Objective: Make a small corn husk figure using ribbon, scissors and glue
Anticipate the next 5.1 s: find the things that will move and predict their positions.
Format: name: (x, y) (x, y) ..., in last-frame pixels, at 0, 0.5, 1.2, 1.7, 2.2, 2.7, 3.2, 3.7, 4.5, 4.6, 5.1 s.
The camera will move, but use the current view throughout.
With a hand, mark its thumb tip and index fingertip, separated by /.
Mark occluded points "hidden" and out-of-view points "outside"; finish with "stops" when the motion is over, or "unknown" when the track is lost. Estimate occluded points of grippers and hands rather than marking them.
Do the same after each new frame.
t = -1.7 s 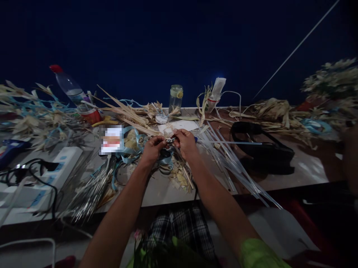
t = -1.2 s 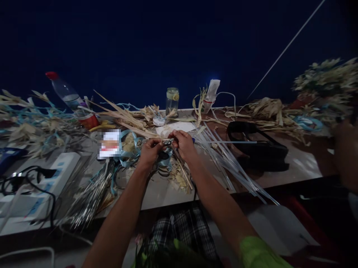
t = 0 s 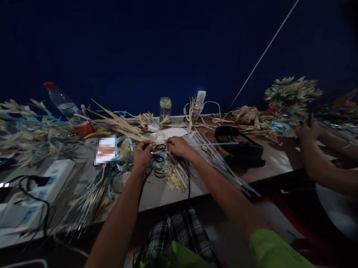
small corn husk figure: (153, 143) (154, 145) (153, 144) (156, 144) (158, 145) (159, 145) (162, 146) (162, 147) (161, 146) (161, 146) (149, 142)
black-handled scissors: (159, 157) (158, 158) (179, 134) (178, 141) (181, 144) (182, 146) (186, 146) (189, 145) (175, 133) (176, 133) (162, 145)
left hand: (154, 144)/(152, 143) (153, 144)/(152, 143) (152, 144)/(151, 142) (154, 146)/(155, 144) (155, 147)/(159, 146) (156, 148)/(159, 148) (157, 150)/(162, 148) (159, 150)/(163, 150) (159, 149)/(160, 148) (160, 149)/(160, 148) (148, 141)/(146, 141)
right hand: (168, 144)/(166, 144) (160, 156)/(157, 152) (178, 138)/(174, 131) (184, 150)/(177, 146) (187, 152)/(179, 148) (190, 151)/(182, 151) (192, 152)/(186, 151) (195, 149)/(189, 148) (170, 137)/(171, 132) (171, 135)/(173, 131) (162, 152)/(164, 149)

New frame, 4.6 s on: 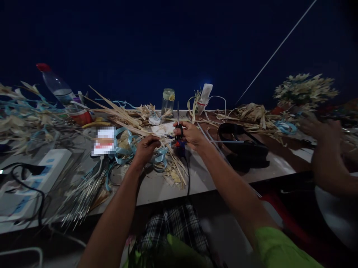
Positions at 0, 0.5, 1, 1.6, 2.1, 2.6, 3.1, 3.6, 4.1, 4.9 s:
small corn husk figure: (162, 140) (149, 136) (150, 136) (155, 136) (158, 136) (159, 137) (162, 137) stops
black-handled scissors: (178, 127) (162, 139) (160, 150) stops
left hand: (160, 143)/(160, 142) (148, 134)/(145, 134) (149, 136)/(147, 135) (153, 136)/(150, 136) (156, 138)/(153, 137) (157, 139)/(155, 137) (160, 140)/(158, 138) (159, 138)/(158, 135) (162, 139)/(161, 139) (162, 141)/(160, 137)
right hand: (173, 129)/(175, 124) (162, 146)/(164, 143) (161, 149)/(164, 149) (157, 132)/(156, 131) (158, 132)/(160, 134) (160, 132)/(162, 133) (162, 130)/(165, 133) stops

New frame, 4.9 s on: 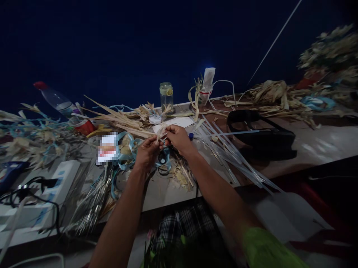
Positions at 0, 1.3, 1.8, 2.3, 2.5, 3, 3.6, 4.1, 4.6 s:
small corn husk figure: (162, 137) (159, 139) (158, 140) (155, 139) (153, 137) (149, 136) (154, 137) stops
blue hot glue gun: (190, 137) (190, 137) (185, 141) (188, 132) (188, 130) (202, 118) (186, 130) (185, 130) (184, 131)
left hand: (161, 143)/(159, 138) (157, 142)/(154, 140) (156, 141)/(153, 139) (153, 140)/(149, 139) (152, 140)/(148, 139) (149, 137)/(144, 138) (153, 139)/(150, 139) stops
right hand: (163, 132)/(164, 134) (175, 131)/(174, 132) (181, 144)/(190, 142) (185, 130)/(186, 135) (191, 122)/(182, 126) (196, 120)/(192, 117) (182, 137)/(180, 143) (180, 139)/(181, 146) (178, 140)/(182, 147)

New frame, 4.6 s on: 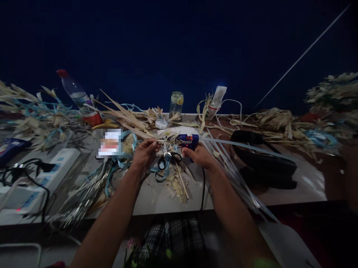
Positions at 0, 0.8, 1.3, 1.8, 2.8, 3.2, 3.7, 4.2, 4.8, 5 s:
blue hot glue gun: (190, 141) (188, 141) (187, 141) (195, 138) (182, 152) (183, 151) stops
right hand: (183, 148)/(185, 156) (181, 148)/(183, 155) (180, 149)/(182, 157) (189, 139)/(184, 141) (185, 141)/(187, 147) (161, 136)/(160, 135) (164, 136)/(165, 140) (161, 138)/(163, 141) (162, 142)/(161, 139) (156, 144)/(157, 142)

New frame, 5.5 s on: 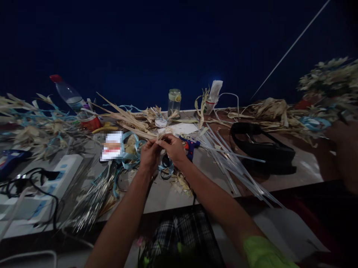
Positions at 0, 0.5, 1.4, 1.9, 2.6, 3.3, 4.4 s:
small corn husk figure: (159, 139) (166, 140) (170, 141) (169, 141) (160, 139) (158, 140) (163, 139)
left hand: (161, 142)/(158, 141) (165, 144)/(162, 145) (168, 147)/(166, 147) (165, 146)/(162, 145) (161, 142)/(158, 141) (159, 141)/(155, 141) (160, 140)/(158, 141)
right hand: (159, 142)/(160, 140) (177, 132)/(174, 128) (175, 137)/(175, 141) (178, 130)/(178, 135) (160, 141)/(162, 140) (159, 144)/(156, 140) (168, 134)/(168, 138)

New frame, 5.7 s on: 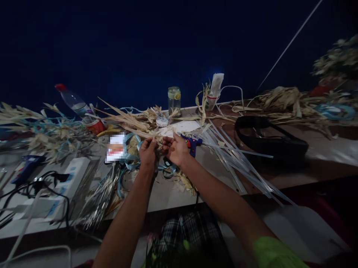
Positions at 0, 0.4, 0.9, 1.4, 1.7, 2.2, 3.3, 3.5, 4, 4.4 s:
left hand: (156, 139)/(154, 139) (160, 141)/(157, 140) (163, 143)/(160, 140) (160, 142)/(160, 139) (160, 142)/(159, 141) (155, 139)/(154, 138) (158, 139)/(156, 137) (160, 140)/(158, 138) (161, 140)/(160, 139) (163, 141)/(163, 140)
right hand: (170, 132)/(165, 139) (161, 139)/(161, 141) (163, 140)/(164, 141) (163, 141)/(162, 142) (163, 142)/(158, 142) (168, 130)/(164, 141) (168, 135)/(167, 127) (162, 138)/(162, 132) (166, 137)/(163, 128) (165, 137)/(164, 138)

